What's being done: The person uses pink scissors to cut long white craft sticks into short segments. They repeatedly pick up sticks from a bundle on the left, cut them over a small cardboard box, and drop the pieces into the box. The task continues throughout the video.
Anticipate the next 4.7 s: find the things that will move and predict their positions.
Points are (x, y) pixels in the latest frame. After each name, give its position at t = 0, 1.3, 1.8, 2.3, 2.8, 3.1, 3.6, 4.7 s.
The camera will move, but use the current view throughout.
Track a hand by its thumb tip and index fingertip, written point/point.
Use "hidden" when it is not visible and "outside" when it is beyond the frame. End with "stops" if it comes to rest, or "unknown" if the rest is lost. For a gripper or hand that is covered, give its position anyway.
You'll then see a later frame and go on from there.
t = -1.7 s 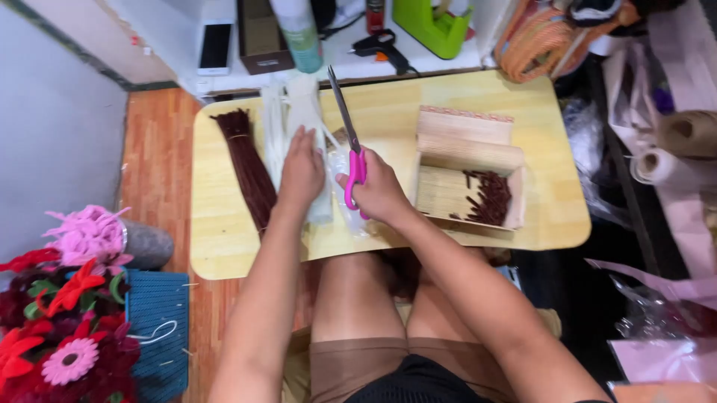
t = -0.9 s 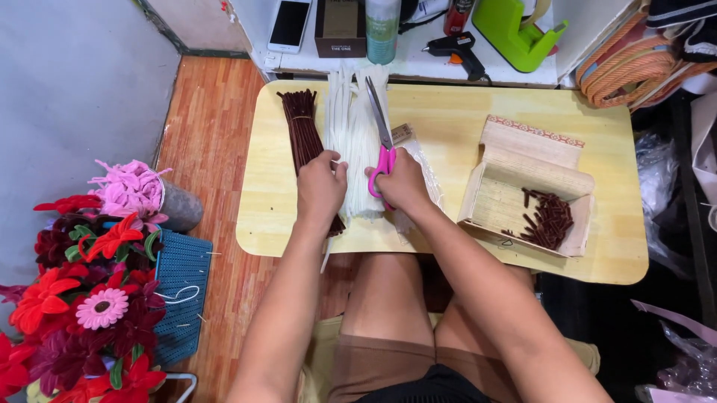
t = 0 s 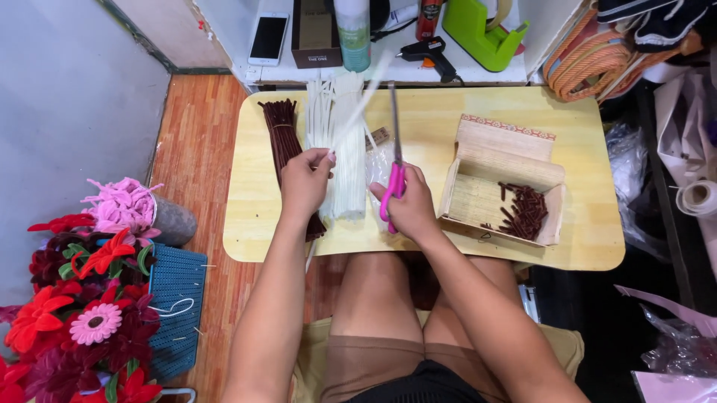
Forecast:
pink-handled scissors: (398, 162) (479, 266) (468, 263) (466, 259) (466, 238) (464, 236) (465, 247) (461, 241)
white craft stick: (334, 149) (404, 213) (414, 210) (427, 203) stops
left hand: (329, 161)/(333, 156) (380, 224)/(381, 220) (396, 219)/(399, 201) (458, 202)/(461, 199) (464, 208)/(464, 206) (460, 205)/(460, 208) (451, 192)/(457, 192) (457, 205)/(453, 211)
right hand: (367, 188)/(391, 184) (466, 296)/(457, 285) (453, 289)/(453, 283) (452, 284)/(449, 281) (457, 251)/(448, 257) (458, 248)/(451, 258) (459, 258)/(450, 265) (445, 256)/(445, 263)

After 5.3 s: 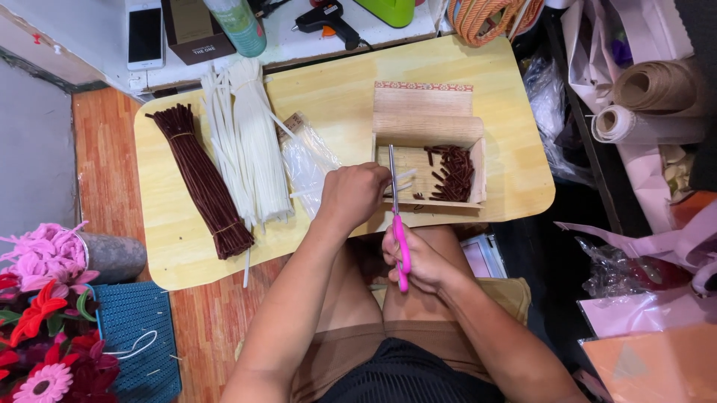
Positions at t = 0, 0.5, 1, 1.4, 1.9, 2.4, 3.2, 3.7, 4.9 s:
pink-handled scissors: (397, 215) (398, 218) (399, 223) (405, 219) (396, 220) (396, 216) (404, 223) (409, 225) (410, 215)
white craft stick: (353, 182) (355, 182) (357, 182) (372, 172) (378, 178) (386, 179) (381, 168) (381, 168) (395, 171)
left hand: (382, 179)/(381, 189) (380, 178)/(379, 188) (376, 183)/(381, 168) (378, 175)/(381, 169) (380, 181)/(378, 181) (379, 181)/(377, 187) (363, 173)/(380, 163) (367, 176)/(381, 169) (392, 177)/(394, 176)
right hand: (385, 231)/(390, 240) (390, 233)/(389, 244) (389, 252)/(392, 246) (393, 244)/(394, 244) (384, 244)/(389, 247) (384, 240)/(390, 242) (386, 253)/(386, 241) (399, 250)/(392, 237) (396, 232)/(403, 243)

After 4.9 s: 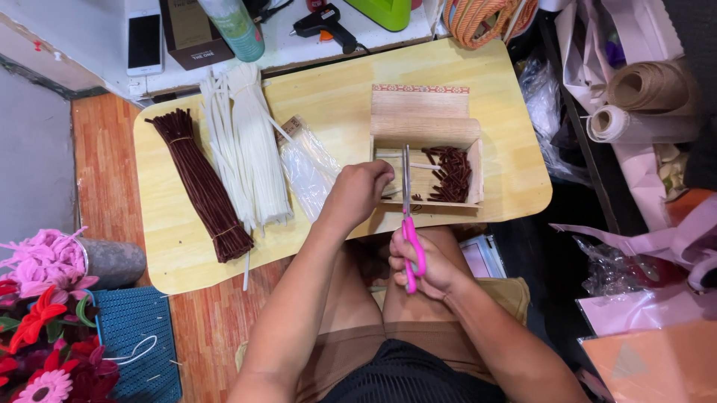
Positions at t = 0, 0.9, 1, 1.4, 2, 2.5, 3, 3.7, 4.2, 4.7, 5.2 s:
pink-handled scissors: (407, 216) (369, 206) (345, 180) (292, 121) (320, 170) (399, 198) (424, 198) (487, 150) (385, 222) (391, 219) (390, 209)
white craft stick: (289, 139) (289, 139) (289, 139) (282, 128) (298, 187) (343, 187) (367, 200) (351, 170) (338, 175) (356, 185) (345, 187)
left hand: (388, 178)/(391, 177) (244, 170)/(241, 163) (264, 171)/(261, 159) (289, 180)/(284, 160) (288, 176)/(285, 161) (322, 165)/(335, 157) (258, 144)/(260, 133) (335, 176)/(337, 171) (334, 178)/(339, 173) (370, 181)/(374, 177) (375, 182)/(380, 186)
right hand: (394, 233)/(400, 244) (351, 241)/(362, 235) (321, 216)/(334, 201) (300, 156)/(304, 141) (309, 211)/(321, 199) (380, 235)/(393, 221) (407, 247)/(419, 229) (443, 169)/(458, 153) (373, 255)/(380, 248) (379, 246)/(379, 244) (381, 229)/(379, 237)

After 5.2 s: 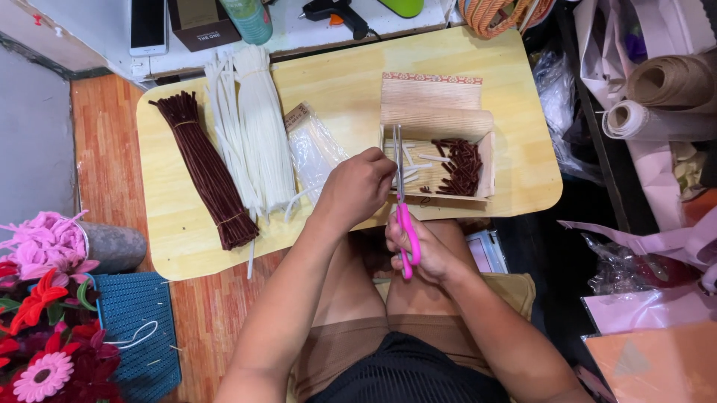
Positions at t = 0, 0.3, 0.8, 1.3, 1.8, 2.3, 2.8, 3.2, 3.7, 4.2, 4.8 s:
white craft stick: (356, 177) (360, 175) (354, 170) (372, 160) (370, 170) (371, 160) (384, 171) (387, 170) (383, 169) (391, 170) (387, 156)
left hand: (387, 173)/(392, 177) (390, 170)/(393, 176) (371, 166)/(375, 154) (382, 159)/(380, 158) (390, 163)/(390, 170) (381, 162)/(377, 161) (382, 178)/(390, 173) (388, 171)/(384, 176) (384, 173)/(382, 169) (387, 174)/(388, 180) (375, 166)/(382, 162)
right hand: (392, 221)/(389, 229) (396, 218)/(395, 230) (394, 241)/(395, 238) (394, 230)/(395, 234) (389, 222)/(392, 231) (389, 236)/(390, 229) (384, 243)/(398, 231) (387, 234)/(397, 233) (386, 233)/(396, 236) (392, 226)/(399, 234) (395, 238)/(398, 240)

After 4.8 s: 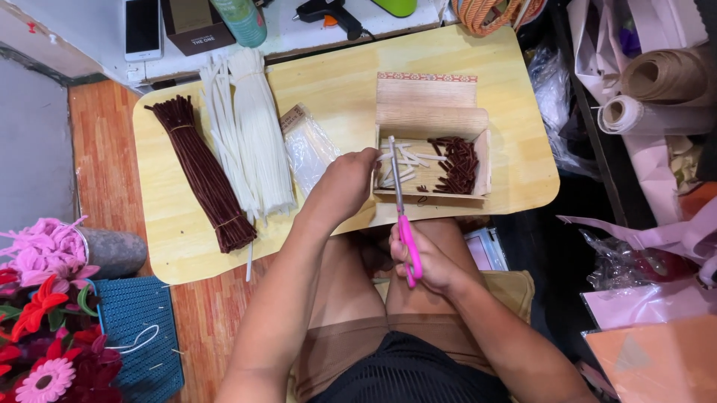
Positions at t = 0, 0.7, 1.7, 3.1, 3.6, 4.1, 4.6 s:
pink-handled scissors: (401, 212) (398, 208) (403, 204) (297, 140) (289, 123) (287, 132) (327, 206)
white craft stick: (381, 158) (383, 167) (396, 168) hidden hidden hidden hidden
left hand: (369, 168)/(377, 164) (380, 175)/(379, 168) (390, 171)/(391, 177) (280, 180)/(274, 178) (282, 202)/(275, 175) (284, 202)/(277, 174) (275, 185)/(282, 177)
right hand: (391, 239)/(394, 241) (386, 233)/(393, 238) (392, 228)/(400, 237) (286, 177)/(297, 171) (299, 167)/(302, 152) (297, 177)/(291, 171) (316, 252)/(325, 236)

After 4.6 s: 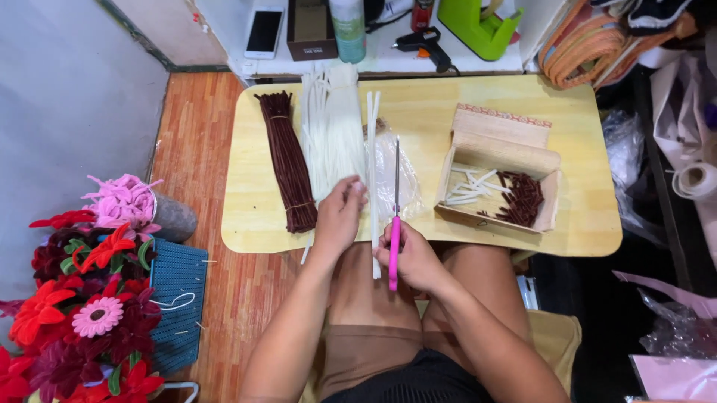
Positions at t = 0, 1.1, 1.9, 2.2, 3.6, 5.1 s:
pink-handled scissors: (397, 214) (435, 214) (513, 166) (490, 166) (463, 220) (460, 222)
white craft stick: (375, 185) (395, 174) (453, 183) (445, 179) (429, 184) (427, 187)
white craft stick: (371, 185) (391, 174) (379, 165) (397, 175) (409, 178) (409, 178)
left hand: (358, 185)/(360, 181) (404, 178)/(400, 178) (384, 171)/(378, 165) (427, 171)/(422, 156) (459, 186)/(457, 192) (455, 187)/(455, 192)
right hand: (377, 253)/(388, 241) (408, 245)/(425, 238) (463, 174)/(483, 178) (445, 177)/(464, 181) (446, 231)/(446, 245) (444, 237)/(444, 249)

